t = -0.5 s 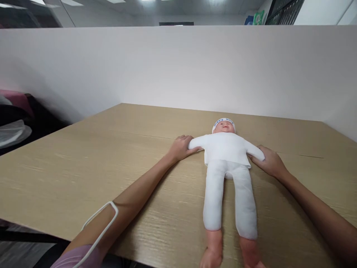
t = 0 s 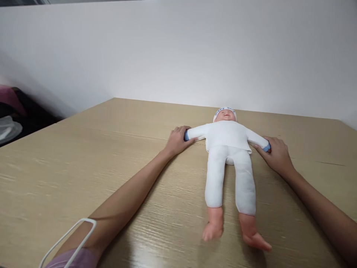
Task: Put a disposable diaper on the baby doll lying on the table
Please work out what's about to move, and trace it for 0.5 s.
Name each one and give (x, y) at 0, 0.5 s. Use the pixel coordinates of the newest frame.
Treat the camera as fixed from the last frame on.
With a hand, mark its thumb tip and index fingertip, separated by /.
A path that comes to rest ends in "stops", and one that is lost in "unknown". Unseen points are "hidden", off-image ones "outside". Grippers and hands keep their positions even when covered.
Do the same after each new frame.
left hand: (196, 139)/(191, 130) (188, 141)/(185, 132)
right hand: (257, 145)/(259, 140) (258, 150)/(266, 137)

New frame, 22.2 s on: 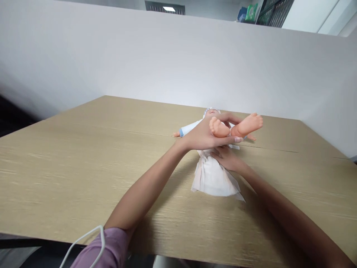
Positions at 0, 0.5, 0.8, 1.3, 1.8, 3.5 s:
baby doll in white outfit: (213, 124) (217, 134) (217, 139) (215, 137) (216, 139) (215, 146)
white disposable diaper: (214, 173) (218, 177) (218, 177) (218, 177) (218, 177) (215, 156)
left hand: (243, 143)/(246, 128) (237, 167)/(239, 152) (207, 182)/(213, 169) (194, 186)/(205, 177) (200, 182)/(206, 178) (203, 134)/(200, 134)
right hand: (212, 155)/(209, 149) (228, 163)/(241, 144) (242, 178)/(231, 168) (244, 180)/(230, 178) (244, 182)/(232, 176) (232, 142)/(233, 141)

